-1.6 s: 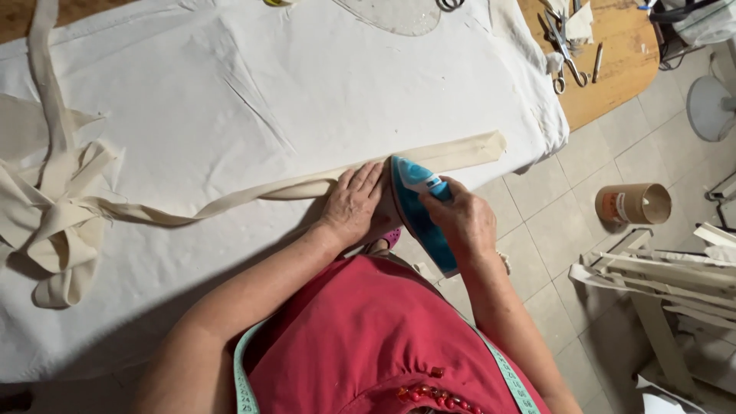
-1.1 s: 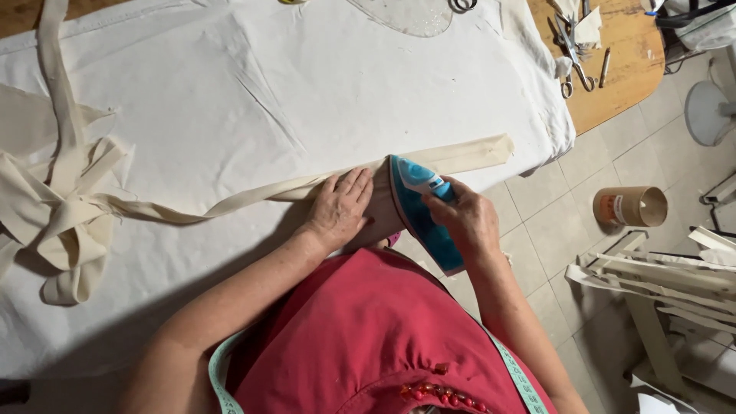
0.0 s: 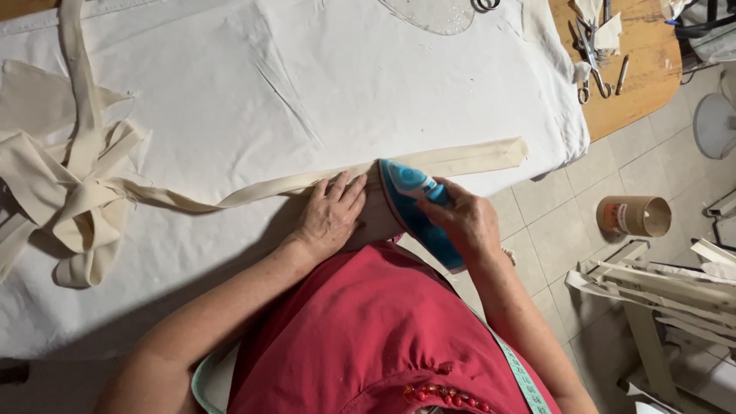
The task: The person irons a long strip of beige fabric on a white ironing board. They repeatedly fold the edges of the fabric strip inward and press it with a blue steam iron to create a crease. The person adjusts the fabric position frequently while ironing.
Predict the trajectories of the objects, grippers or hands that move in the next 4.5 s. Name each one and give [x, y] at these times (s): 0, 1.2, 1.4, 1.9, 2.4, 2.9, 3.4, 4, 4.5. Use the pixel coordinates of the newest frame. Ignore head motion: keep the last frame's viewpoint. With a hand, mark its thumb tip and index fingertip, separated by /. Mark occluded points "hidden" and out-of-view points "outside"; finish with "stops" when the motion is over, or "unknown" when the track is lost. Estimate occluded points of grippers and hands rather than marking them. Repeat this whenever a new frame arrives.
blue steam iron: [419, 212] [385, 211] [383, 212] [372, 212] [364, 211] [384, 199] [495, 191] [610, 172] [605, 1]
long beige fabric strip: [276, 186] [255, 190] [251, 191] [247, 188] [241, 191] [252, 189] [252, 189] [273, 185] [308, 183]
left hand: [355, 222]/[364, 192] [322, 220]/[331, 188] [314, 223]/[322, 189] [307, 230]/[307, 184] [309, 225]/[297, 180] [318, 227]/[306, 183] [330, 227]/[304, 183] [338, 212]/[314, 180] [310, 183]/[303, 187]
right hand: [417, 200]/[433, 181] [387, 209]/[399, 180] [385, 210]/[395, 181] [378, 214]/[386, 180] [370, 216]/[376, 182] [382, 195]/[397, 169] [505, 176]/[515, 166] [609, 161]/[624, 140] [627, 27]/outside

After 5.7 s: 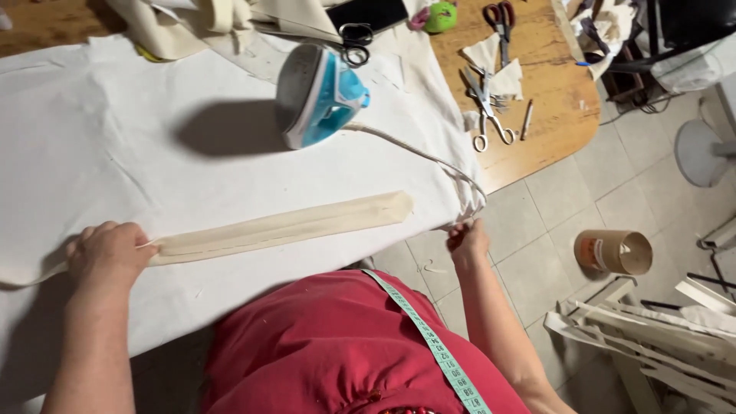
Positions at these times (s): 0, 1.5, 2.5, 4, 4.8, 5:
long beige fabric strip: [161, 250] [199, 250] [247, 241] [258, 236] [243, 251] [241, 254]
white iron power cord: [443, 164] [486, 127] stops
left hand: [157, 247]/[146, 246] [157, 251]/[146, 257] [324, 225]/[316, 211] [264, 241]/[252, 228] [184, 260]/[190, 271] [139, 275]/[137, 297]
right hand: [474, 220]/[468, 226] [405, 206]/[407, 208] [370, 227]/[364, 200] [371, 197]/[380, 200] [361, 212]/[339, 215] [363, 215]/[334, 217]

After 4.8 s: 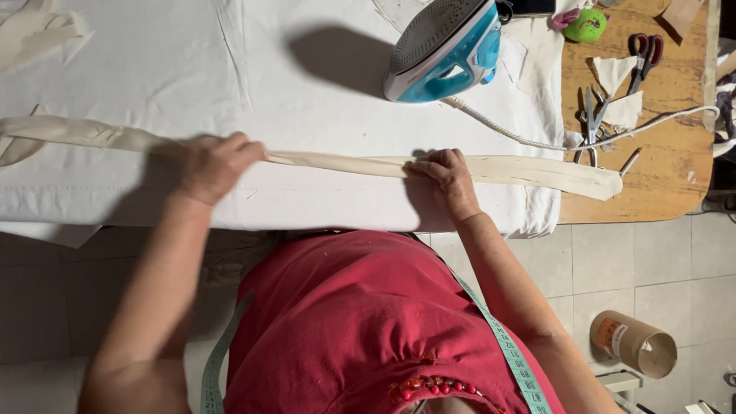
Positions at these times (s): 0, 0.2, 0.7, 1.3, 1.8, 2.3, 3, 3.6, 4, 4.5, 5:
blue steam iron: [445, 52] [445, 52] [445, 52] [445, 52] [445, 52] [445, 52] [445, 52] [445, 52] [445, 52] [469, 108] [480, 186]
long beige fabric strip: [311, 160] [308, 161] [298, 151] [309, 158] [311, 160] [310, 160] [313, 162] [316, 161] [320, 162] stops
left hand: [257, 143]/[258, 156] [215, 138]/[205, 157] [366, 167]/[363, 163] [384, 164]/[374, 172] [382, 165]/[379, 171] [381, 168]/[378, 173] [378, 182]/[379, 182] [399, 203]/[395, 169] [398, 206]/[400, 167] [398, 207]/[397, 169] [401, 207]/[403, 172]
right hand: [432, 174]/[411, 166] [433, 177]/[406, 166] [435, 165]/[411, 166] [432, 166]/[415, 169] [427, 169]/[412, 169] [430, 170]/[410, 169] [433, 172]/[419, 162] [427, 178]/[419, 163] [475, 109]/[515, 60] [479, 115]/[505, 88] [477, 193]/[495, 167]

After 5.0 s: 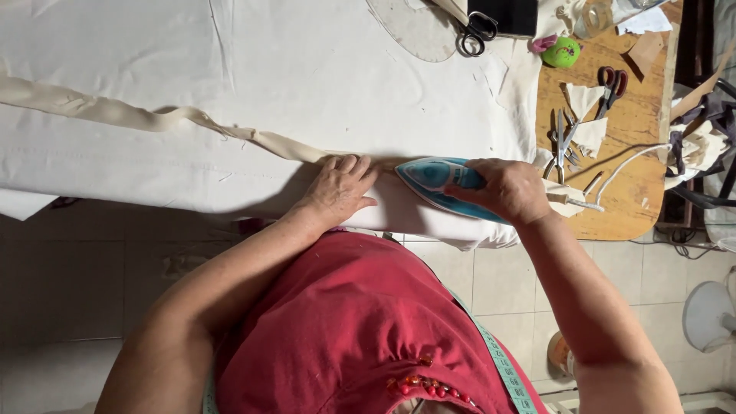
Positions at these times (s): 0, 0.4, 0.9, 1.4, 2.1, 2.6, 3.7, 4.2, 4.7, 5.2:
blue steam iron: [451, 187] [440, 183] [426, 176] [409, 171] [390, 167] [383, 165] [364, 161] [360, 163] [351, 161] [348, 160]
long beige fabric strip: [301, 152] [292, 150] [285, 149] [273, 147] [253, 142] [248, 145] [239, 140] [231, 120] [222, 125] [218, 124]
left hand: [373, 203]/[378, 168] [369, 204]/[377, 166] [353, 193]/[352, 167] [330, 176]/[330, 167] [292, 154]/[288, 156] [268, 149]/[265, 156] [188, 128]/[190, 135] [282, 144]/[285, 150] [276, 146]/[275, 157] [263, 146]/[268, 153]
right hand: [448, 192]/[466, 169] [439, 188]/[454, 164] [425, 182]/[437, 158] [407, 178]/[421, 155] [389, 175]/[401, 149] [383, 172]/[394, 146] [365, 170]/[377, 141] [363, 172]/[375, 145] [350, 170]/[364, 142] [348, 167]/[364, 145]

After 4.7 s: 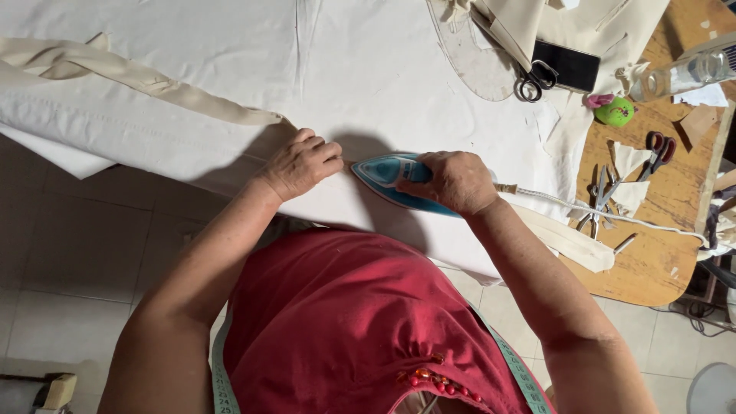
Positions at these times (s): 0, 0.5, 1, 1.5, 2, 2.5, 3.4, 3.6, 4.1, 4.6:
blue steam iron: [406, 182] [403, 180] [400, 179] [460, 130] [517, 107] [506, 103] stops
long beige fabric strip: [290, 127] [285, 124] [285, 126] [284, 126] [341, 163] [369, 163] [394, 181] [393, 180] [376, 172] [347, 160]
white iron power cord: [609, 215] [609, 215] [609, 215] [609, 215] [609, 215] [609, 215] [636, 177] [618, 186] outside [634, 135]
left hand: [334, 154]/[332, 164] [321, 152]/[324, 159] [324, 154]/[323, 161] [326, 156]/[322, 161] [327, 158]/[328, 165] [334, 149]/[333, 155] [322, 159]/[334, 157] [323, 159]/[334, 157] [315, 163]/[327, 158] [316, 154]/[321, 158]
right hand: [402, 190]/[418, 166] [400, 187]/[417, 168] [397, 188]/[414, 167] [464, 120]/[479, 129] [518, 143]/[530, 130] [559, 231]/[560, 231] outside/[706, 205] [729, 217]/[732, 215] outside [657, 58]/[641, 73]

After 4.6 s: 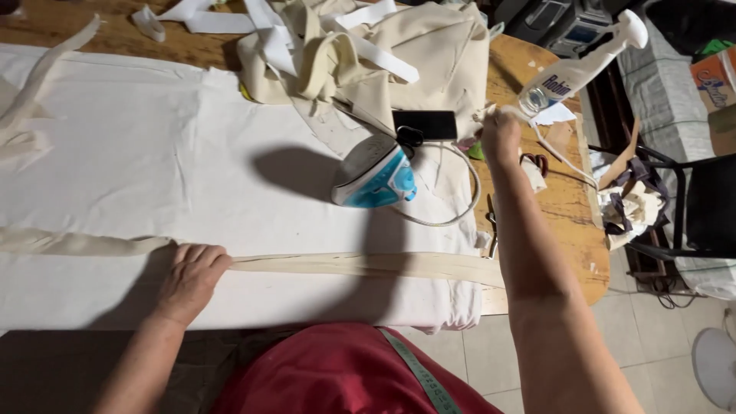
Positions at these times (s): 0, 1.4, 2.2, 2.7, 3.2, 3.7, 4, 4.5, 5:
long beige fabric strip: [253, 263] [340, 263] [307, 254] [282, 255] [288, 262] [305, 258] [302, 258] stops
white iron power cord: [476, 184] [488, 206] stops
left hand: [220, 267]/[225, 270] [325, 259]/[326, 264] [280, 253]/[279, 253] [94, 239]/[95, 232] [236, 257]/[238, 246] [336, 257]/[334, 253] [302, 236]/[299, 236] [290, 271]/[294, 252] [272, 255]/[266, 258]
right hand: [490, 111]/[486, 123] [544, 274]/[560, 263] [380, 261]/[380, 261] [379, 267]/[374, 262] [382, 263]/[374, 264] [379, 261]/[372, 262] [380, 261]/[371, 262] [377, 262]/[370, 261] [370, 264]/[364, 265]

